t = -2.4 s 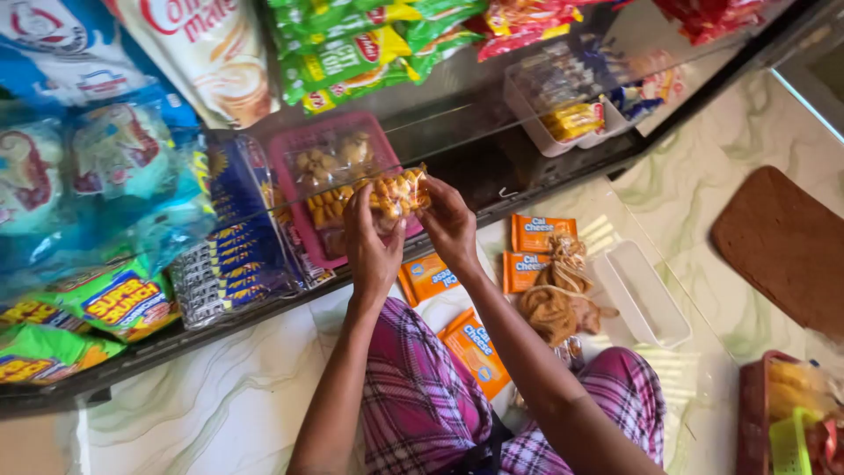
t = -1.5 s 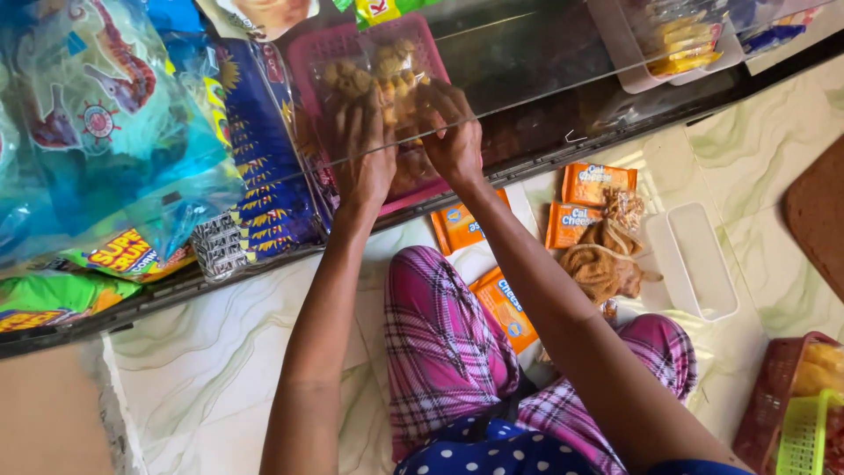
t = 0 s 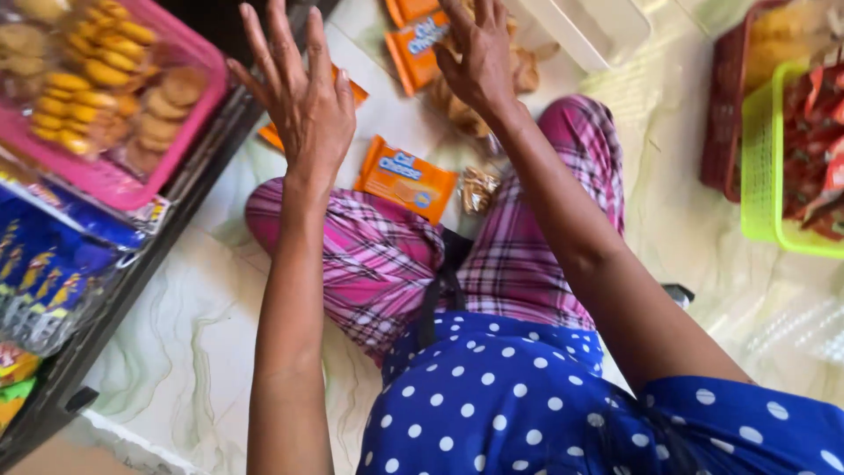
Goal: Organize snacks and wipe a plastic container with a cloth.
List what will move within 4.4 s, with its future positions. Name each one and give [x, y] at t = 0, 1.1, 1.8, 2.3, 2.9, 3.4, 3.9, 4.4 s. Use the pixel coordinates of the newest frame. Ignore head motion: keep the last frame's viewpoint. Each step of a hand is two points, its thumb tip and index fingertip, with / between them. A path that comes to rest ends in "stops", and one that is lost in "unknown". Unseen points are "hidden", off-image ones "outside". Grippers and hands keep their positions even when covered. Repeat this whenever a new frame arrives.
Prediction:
brown cloth: [477, 92] [416, 74] [370, 84] [377, 75] [366, 93] [362, 95] [395, 71] [419, 62]
clear packet of stick snacks: [479, 189] hidden hidden [339, 101] [341, 111] [272, 99] [351, 122] [355, 123]
left hand: [336, 74]/[312, 16] [378, 111]/[372, 100] [373, 128]/[369, 111] [344, 118]/[343, 93] [361, 111]/[326, 87] [286, 108]/[267, 94] [322, 124]/[333, 94] [332, 123]/[331, 98]
right hand: [440, 50]/outside [428, 114]/[423, 48] [386, 98]/[377, 68] [400, 83]/[403, 45] [392, 80]/[367, 70] [369, 128]/[364, 86] [414, 53]/[385, 57] [417, 58]/[415, 46]

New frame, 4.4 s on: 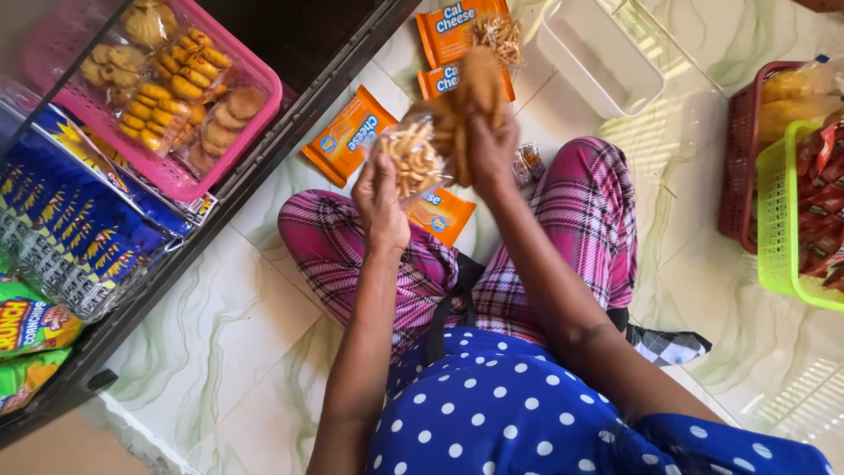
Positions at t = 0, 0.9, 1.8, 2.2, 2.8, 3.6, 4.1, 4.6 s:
brown cloth: [472, 108] [435, 125] [471, 118] [432, 134] [415, 139] [452, 135] [491, 122] [422, 134]
clear packet of stick snacks: [413, 158] [394, 141] [426, 159] hidden hidden [412, 108] [422, 146] [416, 151]
left hand: [390, 155]/[390, 133] [420, 156]/[405, 126] [434, 176]/[424, 152] [434, 188]/[429, 162] [411, 164]/[402, 129] [438, 158]/[396, 110] [413, 165]/[408, 140] [436, 194]/[421, 157]
right hand: [471, 105]/[470, 93] [431, 140]/[441, 98] [464, 127]/[472, 99] [409, 184]/[403, 129] [430, 158]/[424, 118] [427, 151]/[443, 99] [477, 117]/[479, 99] [413, 142]/[410, 105]

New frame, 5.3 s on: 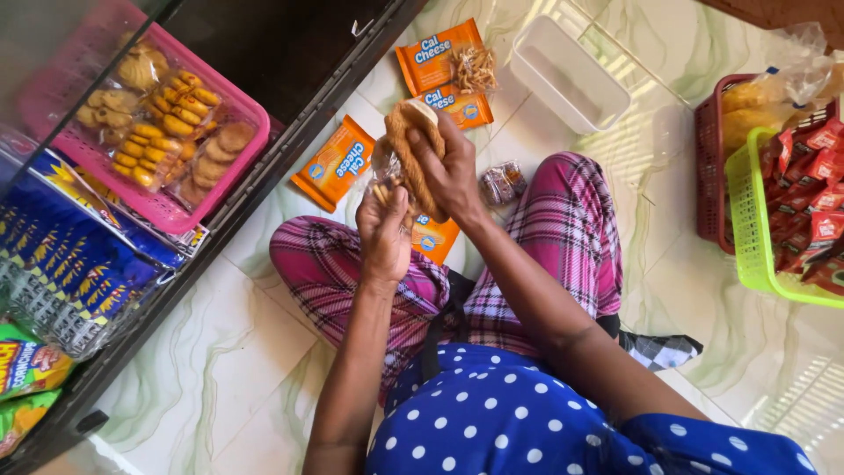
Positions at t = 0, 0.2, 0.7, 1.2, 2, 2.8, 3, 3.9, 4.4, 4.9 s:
brown cloth: [417, 148] [431, 138] [415, 288] stops
clear packet of stick snacks: [385, 178] [395, 177] [294, 179] [168, 200] [183, 193] [123, 171] [136, 141] [146, 137] [106, 120] [93, 90]
left hand: [402, 195]/[394, 169] [391, 193]/[386, 163] [329, 178]/[311, 148] [220, 183]/[189, 171] [222, 186]/[217, 165] [151, 147]/[109, 108] [149, 131]/[116, 84] [181, 120]/[134, 79] [200, 155]/[104, 135] [215, 182]/[147, 135]
right hand: [412, 134]/[411, 108] [428, 118]/[433, 92] [358, 161]/[362, 109] [251, 139]/[237, 124] [239, 137]/[233, 137] [185, 113]/[147, 95] [191, 93]/[152, 67] [197, 104]/[171, 72] [185, 101]/[140, 52] [182, 87]/[135, 43]

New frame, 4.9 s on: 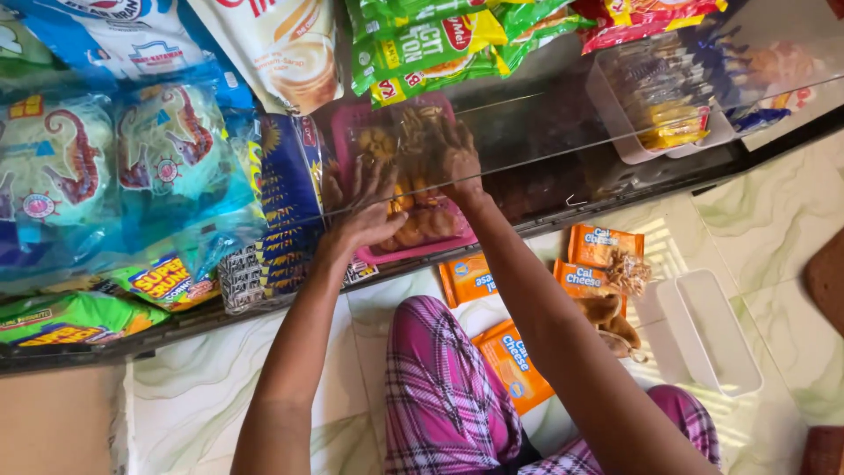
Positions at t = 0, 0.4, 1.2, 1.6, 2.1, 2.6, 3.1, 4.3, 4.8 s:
brown cloth: [609, 322] [609, 322] [609, 322] [609, 322] [609, 322] [609, 322] [557, 333] [541, 318] [548, 306]
clear packet of stick snacks: [628, 270] [628, 270] [628, 270] [628, 270] [586, 278] [535, 347] [507, 328] hidden hidden
left hand: [406, 218]/[392, 167] [410, 217]/[387, 161] [333, 370]/[310, 345] [334, 391]/[307, 370] [290, 366]/[278, 348] [480, 302]/[476, 286] [445, 301]/[452, 288] [461, 301]/[473, 286] [472, 301]/[475, 292]
right hand: [425, 157]/[426, 123] [414, 186]/[418, 140] [494, 209]/[500, 186] [562, 243]/[563, 227] [556, 276]/[557, 264] [507, 330]/[502, 312] [537, 298]/[532, 291] [478, 304]/[489, 271] [494, 296]/[493, 277]

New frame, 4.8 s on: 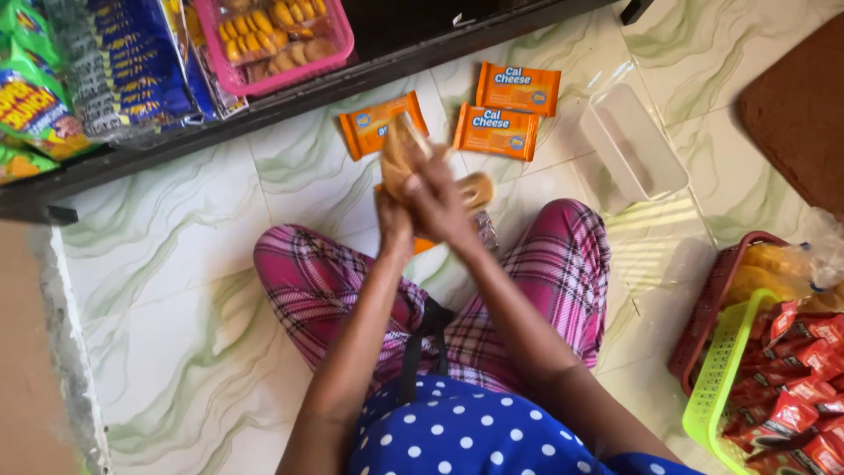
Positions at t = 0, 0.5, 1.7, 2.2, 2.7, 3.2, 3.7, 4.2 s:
brown cloth: [414, 169] [434, 187] [411, 177] [395, 177] [432, 192] [441, 181] [429, 162] [437, 236]
clear packet of stick snacks: hidden [419, 189] hidden hidden hidden [402, 187] [395, 196] [366, 174]
left hand: [406, 176]/[413, 167] [396, 165]/[403, 147] [396, 193]/[411, 173] [378, 178]/[382, 152] [419, 205]/[413, 149] [381, 189]/[390, 179] [380, 201]/[383, 187] [369, 184]/[347, 163]
right hand: [423, 168]/[424, 146] [452, 152]/[430, 148] [408, 176]/[408, 143] [393, 186]/[408, 149] [434, 169]/[421, 159] [433, 164]/[438, 150] [435, 159]/[453, 130] [403, 170]/[416, 127]

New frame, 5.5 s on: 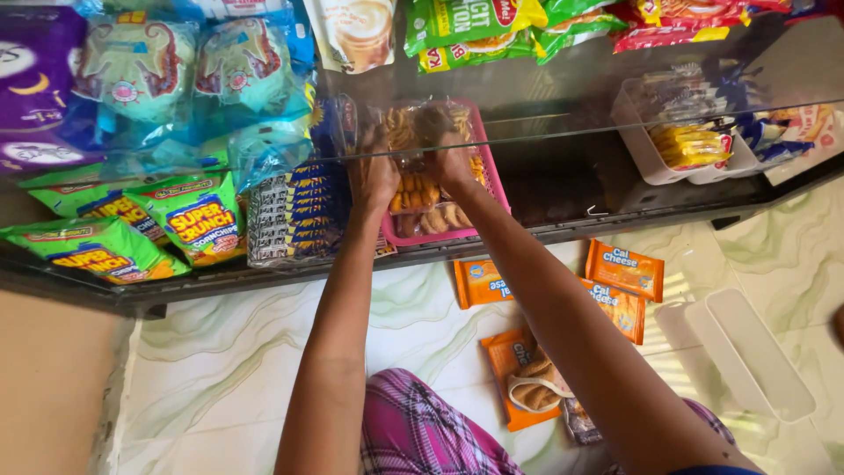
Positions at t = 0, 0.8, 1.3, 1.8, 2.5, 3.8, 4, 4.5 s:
brown cloth: [538, 383] [538, 383] [538, 383] [538, 383] [495, 319] [507, 305] [543, 311] [493, 314]
clear packet of purple snacks: [580, 420] [580, 420] [580, 420] [580, 420] hidden hidden [519, 340] hidden
left hand: [387, 154]/[381, 122] [424, 153]/[404, 123] [421, 160]/[403, 123] [492, 235]/[481, 213] [511, 401]/[514, 376] [483, 335]/[476, 316] [478, 332]/[482, 318] [450, 316]/[476, 308]
right hand: [424, 141]/[418, 117] [427, 155]/[433, 112] [469, 156]/[471, 127] [522, 232]/[525, 230] [473, 340]/[482, 311] [494, 324]/[491, 300] [550, 300]/[518, 291] [482, 334]/[485, 321]

